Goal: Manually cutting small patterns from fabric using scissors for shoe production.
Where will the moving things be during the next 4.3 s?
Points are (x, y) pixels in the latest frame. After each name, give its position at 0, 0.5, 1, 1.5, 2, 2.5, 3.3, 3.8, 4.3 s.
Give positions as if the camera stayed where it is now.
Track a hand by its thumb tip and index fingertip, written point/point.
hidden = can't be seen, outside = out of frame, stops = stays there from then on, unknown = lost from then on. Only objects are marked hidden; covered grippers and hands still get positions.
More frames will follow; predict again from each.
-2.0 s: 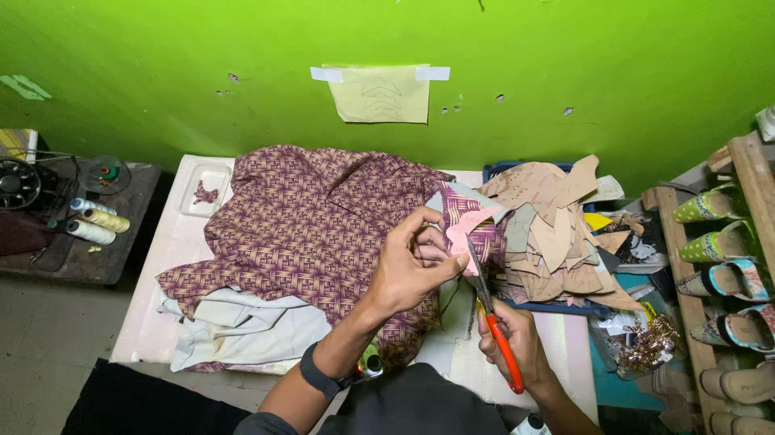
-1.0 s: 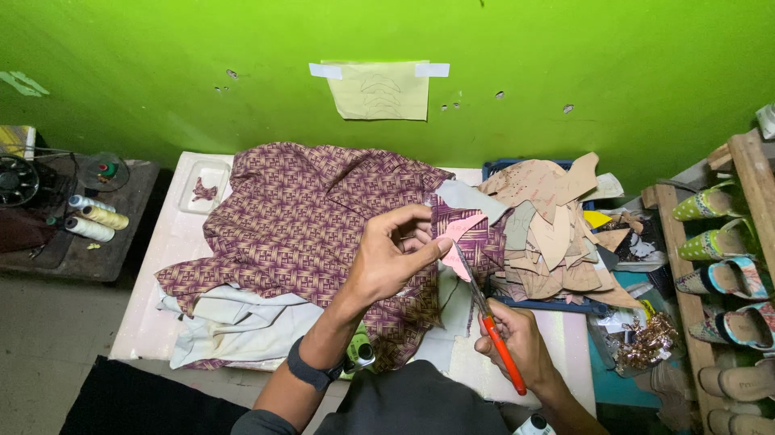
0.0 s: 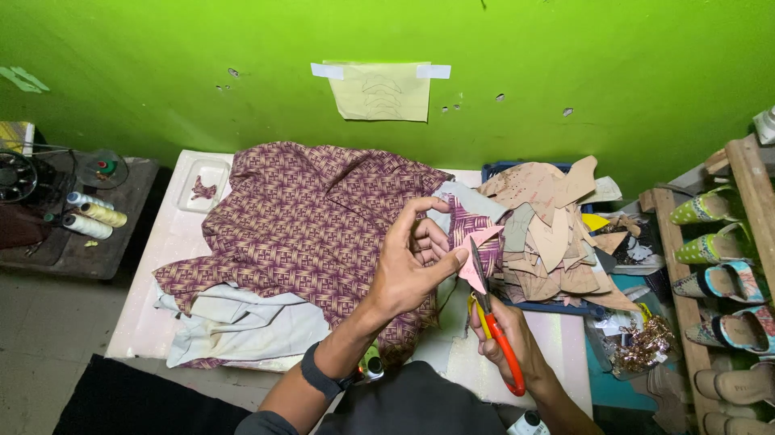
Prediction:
scissors with orange and yellow handles: (489, 314) (487, 313) (486, 312) (531, 260) (513, 275) (544, 251) (536, 256) (524, 266) (509, 288)
pink pattern template with purple fabric piece: (472, 251) (471, 253) (450, 239) (458, 287) (456, 286) (459, 249) (457, 249) (455, 268) (443, 274)
left hand: (463, 254)/(448, 210) (462, 257)/(443, 210) (440, 243)/(417, 192) (450, 294)/(454, 228) (442, 286)/(457, 244) (464, 257)/(463, 253) (454, 274)/(456, 223) (454, 263)/(454, 256) (443, 276)/(446, 265)
right hand: (489, 344)/(479, 327) (485, 344)/(475, 319) (484, 341)/(471, 315) (484, 299)/(498, 276) (471, 293)/(491, 281) (483, 268)/(509, 256) (482, 276)/(500, 268) (475, 287)/(494, 277) (471, 303)/(490, 293)

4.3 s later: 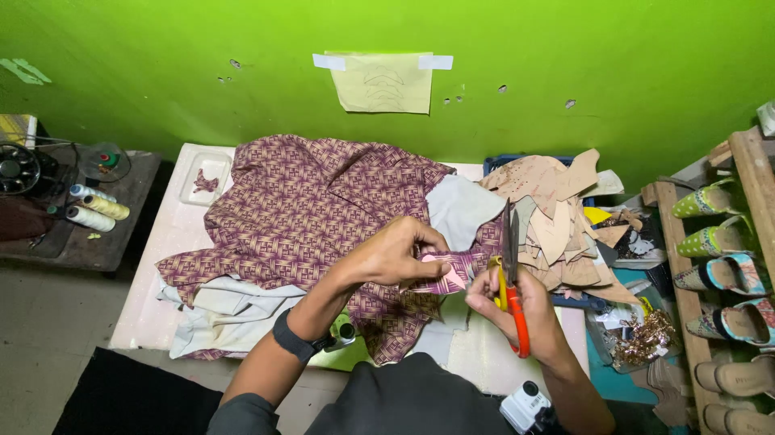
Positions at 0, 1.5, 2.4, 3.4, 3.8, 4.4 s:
scissors with orange and yellow handles: (510, 285) (498, 327) stops
pink pattern template with purple fabric piece: (444, 268) (429, 268) stops
right hand: (471, 299)/(491, 290) (490, 351)/(508, 342) (494, 352)/(513, 345) (495, 351)/(512, 346) (497, 351)/(514, 347) (494, 354)/(518, 346)

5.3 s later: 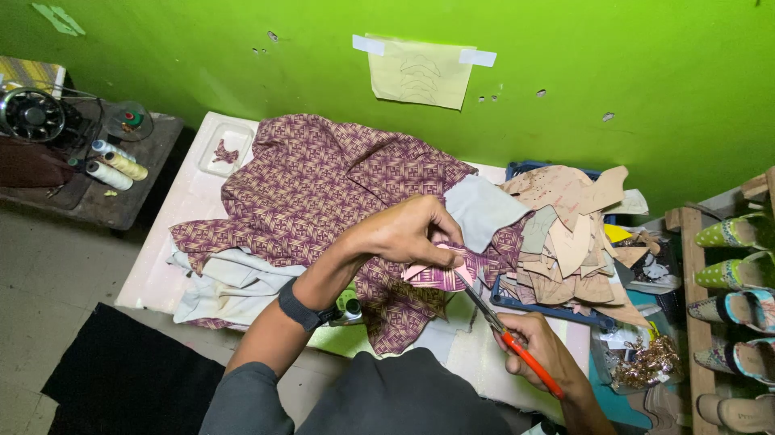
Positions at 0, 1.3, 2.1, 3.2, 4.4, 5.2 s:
scissors with orange and yellow handles: (504, 332) (503, 336) (501, 336) (500, 333) (498, 330) (523, 266)
pink pattern template with purple fabric piece: (443, 268) (445, 276) (443, 277) (446, 276) (446, 281) (453, 239)
left hand: (457, 263)/(462, 257) (459, 274)/(457, 272) (462, 275)/(458, 273) (465, 276)/(457, 274) (467, 286)/(461, 282) (455, 226)/(459, 228)
right hand: (501, 366)/(514, 348) (514, 382)/(513, 346) (519, 378)/(514, 350) (520, 374)/(512, 348) (513, 380)/(517, 337) (482, 282)/(502, 267)

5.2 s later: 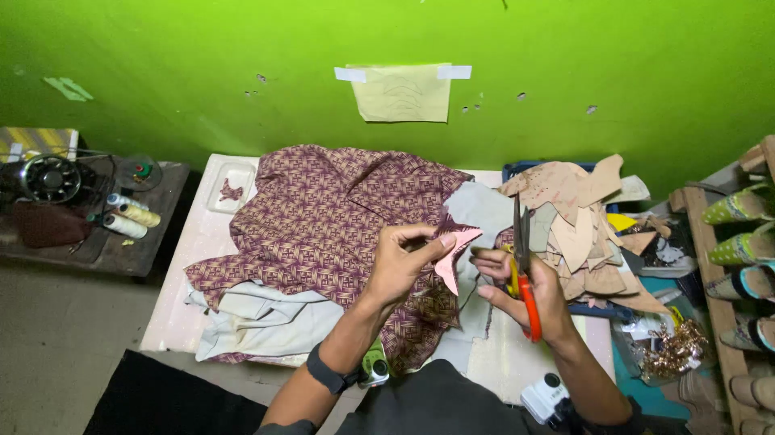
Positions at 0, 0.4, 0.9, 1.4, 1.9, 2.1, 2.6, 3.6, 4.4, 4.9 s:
scissors with orange and yellow handles: (522, 271) (515, 260) (510, 257) (510, 322) (507, 319) (506, 321) (492, 313) (483, 306) (515, 271) (520, 263)
pink pattern template with purple fabric piece: (449, 253) (460, 265) (465, 261) (439, 239) (441, 244) (442, 245) (453, 252) (452, 250) (449, 262) (456, 282)
left hand: (449, 240)/(454, 241) (456, 255)/(459, 255) (458, 263)/(460, 246) (438, 244)/(436, 233) (438, 250)/(434, 242) (439, 251)/(434, 247) (450, 260)/(443, 242) (454, 256)/(446, 242) (447, 265)/(438, 255) (454, 284)/(449, 272)
right hand: (484, 291)/(502, 274) (467, 280)/(490, 270) (468, 276)/(490, 268) (500, 344)/(507, 337) (520, 337)/(505, 339) (516, 336)/(500, 340) (490, 329)/(485, 319) (477, 320)/(477, 314) (487, 282)/(496, 282) (484, 275)/(499, 273)

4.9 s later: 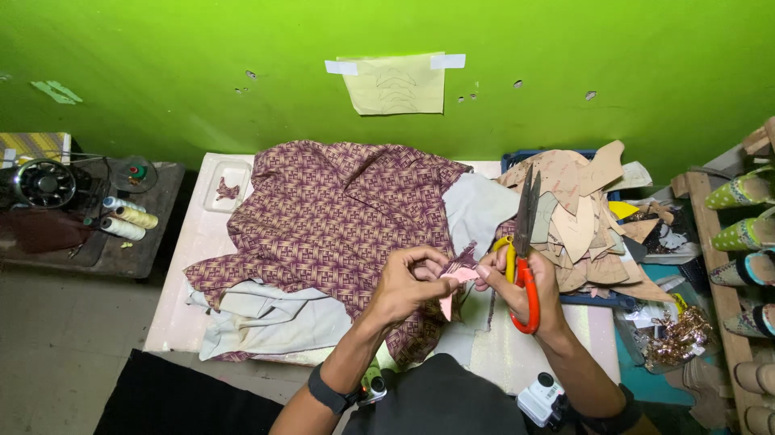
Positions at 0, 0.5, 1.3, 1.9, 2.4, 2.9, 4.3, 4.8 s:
scissors with orange and yellow handles: (522, 257) (507, 264) (524, 258) (523, 255) (528, 250) (522, 250) (481, 304) (477, 297)
pink pattern template with purple fabric piece: (457, 279) (451, 257) (458, 248) (458, 246) (459, 243) (453, 245) (429, 225) (433, 229)
left hand: (454, 282)/(449, 268) (453, 255)/(443, 232) (449, 248)/(453, 245) (442, 242)/(452, 241) (458, 253)/(459, 240) (460, 253)/(454, 244) (444, 239)/(426, 227) (449, 243)/(432, 230)
right hand: (485, 270)/(500, 268) (471, 278)/(483, 268) (483, 270)/(497, 267) (482, 269)/(498, 266) (485, 267)/(499, 265) (480, 267)/(496, 267) (468, 323)/(467, 316) (463, 315)/(465, 310)

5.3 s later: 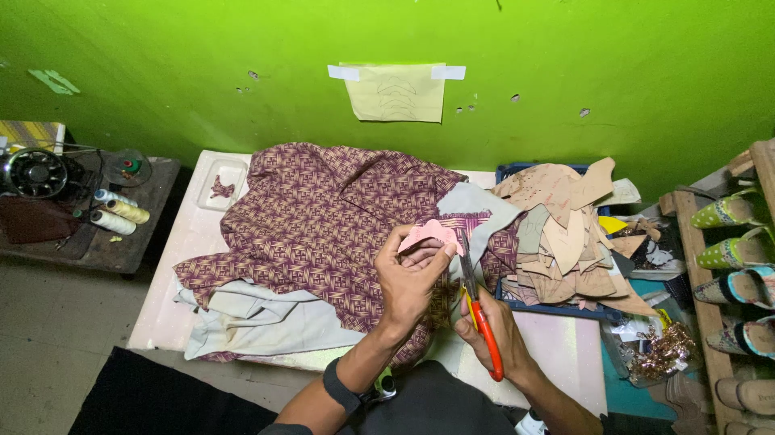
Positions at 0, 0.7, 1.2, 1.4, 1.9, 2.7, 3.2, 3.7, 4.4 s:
right hand: (459, 327)/(467, 314) (463, 328)/(476, 322) (467, 336)/(485, 324) (468, 340)/(483, 320) (473, 340)/(488, 323) (469, 333)/(480, 315) (467, 331)/(481, 315) (470, 325)/(486, 316) (468, 328)/(489, 320)

